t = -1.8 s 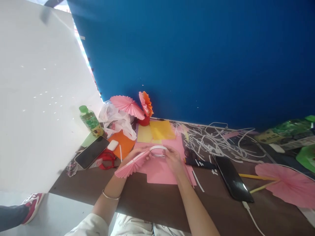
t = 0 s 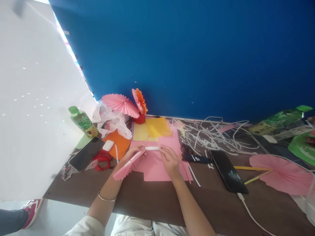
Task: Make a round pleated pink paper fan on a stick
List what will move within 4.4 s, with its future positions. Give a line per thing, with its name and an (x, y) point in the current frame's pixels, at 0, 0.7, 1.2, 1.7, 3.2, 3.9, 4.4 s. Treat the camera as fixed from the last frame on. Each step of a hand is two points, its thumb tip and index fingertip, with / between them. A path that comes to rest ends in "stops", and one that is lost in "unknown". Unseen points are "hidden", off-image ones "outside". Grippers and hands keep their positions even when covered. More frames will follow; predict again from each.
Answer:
right hand: (161, 152)/(158, 149) (158, 152)/(157, 153) (156, 154)/(155, 154) stops

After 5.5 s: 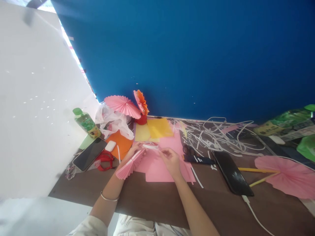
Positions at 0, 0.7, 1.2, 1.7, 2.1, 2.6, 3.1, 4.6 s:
pleated pink paper fan with yellow and orange trim: (129, 165) (130, 165) (132, 165) (146, 153) (149, 148) (155, 145) (147, 146) (142, 145)
roll of white double-sided tape: (150, 146) (144, 138) (146, 141) stops
short strip of white tape: hidden (157, 147) (158, 146) (164, 136) (163, 138) (167, 140) hidden (154, 150)
left hand: (142, 149)/(145, 144) (142, 149)/(145, 139) (144, 146)/(145, 142) (136, 141)/(134, 139) (137, 142)/(135, 138) (148, 148)/(145, 137) (149, 149)/(140, 136) (146, 146)/(138, 137)
right hand: (159, 151)/(161, 152) (163, 151)/(165, 151) (165, 149)/(165, 149) (159, 160)/(165, 142) (161, 152)/(166, 145) (164, 154)/(169, 149) (157, 156)/(158, 152) (157, 153)/(161, 153)

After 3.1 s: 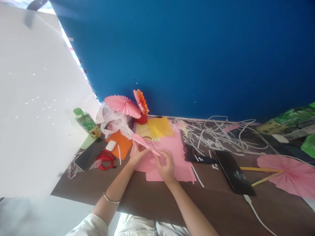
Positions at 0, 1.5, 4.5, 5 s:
short strip of white tape: hidden (154, 149) (163, 151) (162, 151)
left hand: (149, 148)/(140, 136) (146, 145)/(138, 136) (149, 149)/(144, 141) (149, 148)/(146, 145)

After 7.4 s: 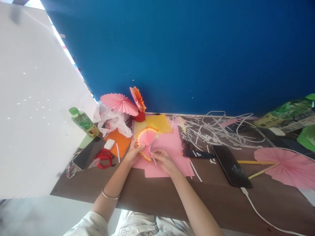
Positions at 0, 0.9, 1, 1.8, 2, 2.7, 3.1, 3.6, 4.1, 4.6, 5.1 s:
pleated pink paper fan with yellow and orange trim: (147, 141) (145, 140) (145, 140) (147, 140) (148, 140) (148, 140) (146, 140) (144, 140) (141, 139) (141, 140) (139, 136)
short strip of white tape: (153, 158) (152, 154) (152, 155) (152, 156) (151, 157) (151, 156) (150, 155) (149, 154) (146, 151) (147, 154) hidden
left hand: (145, 145)/(143, 137) (145, 145)/(144, 138) (145, 145)/(144, 138) (147, 147)/(147, 140) (148, 147)/(147, 141) (147, 147)/(148, 143) (146, 146)/(146, 141) (144, 145)/(144, 140) (141, 143)/(141, 139) stops

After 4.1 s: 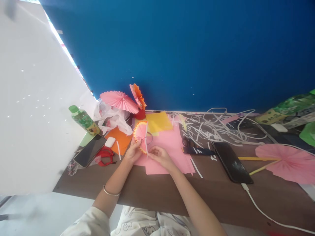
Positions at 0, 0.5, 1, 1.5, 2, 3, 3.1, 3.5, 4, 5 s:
pleated pink paper fan with yellow and orange trim: (141, 136) (141, 137) (140, 133) (140, 136) (142, 138) (137, 144) (137, 144) (136, 145) (136, 145) (148, 136)
left hand: (142, 140)/(141, 136) (142, 140)/(141, 136) (142, 140)/(141, 136) (150, 144)/(151, 141) (151, 147)/(151, 143) (151, 147)/(153, 144) (150, 146)/(153, 144) (150, 147)/(153, 146) (148, 146)/(150, 145) (145, 139)/(144, 135)
right hand: (148, 154)/(150, 153) (149, 153)/(149, 155) (153, 147)/(154, 147) (155, 148)/(152, 146) (157, 147)/(152, 145) (157, 147)/(154, 148) (157, 147)/(154, 148) (156, 148)/(153, 148) (158, 149)/(153, 149) (154, 146)/(164, 134)

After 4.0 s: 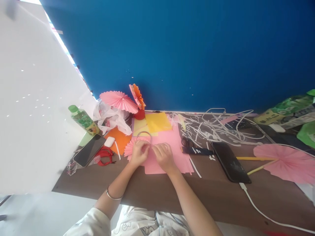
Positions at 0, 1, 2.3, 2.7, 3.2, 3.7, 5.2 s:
pleated pink paper fan with yellow and orange trim: (135, 145) (147, 135) (139, 137) (139, 137) (139, 138) (142, 138) (144, 136)
left hand: (147, 145)/(149, 145) (144, 139)/(144, 135) (146, 142)/(145, 143) (147, 143)/(147, 143) (147, 142)/(148, 143) (148, 142)/(148, 144) (142, 139)/(141, 139)
right hand: (157, 149)/(152, 148) (153, 146)/(163, 134) (151, 147)/(154, 145) (152, 147)/(154, 145) (154, 145)/(157, 146) (152, 147)/(154, 148) (158, 146)/(157, 146)

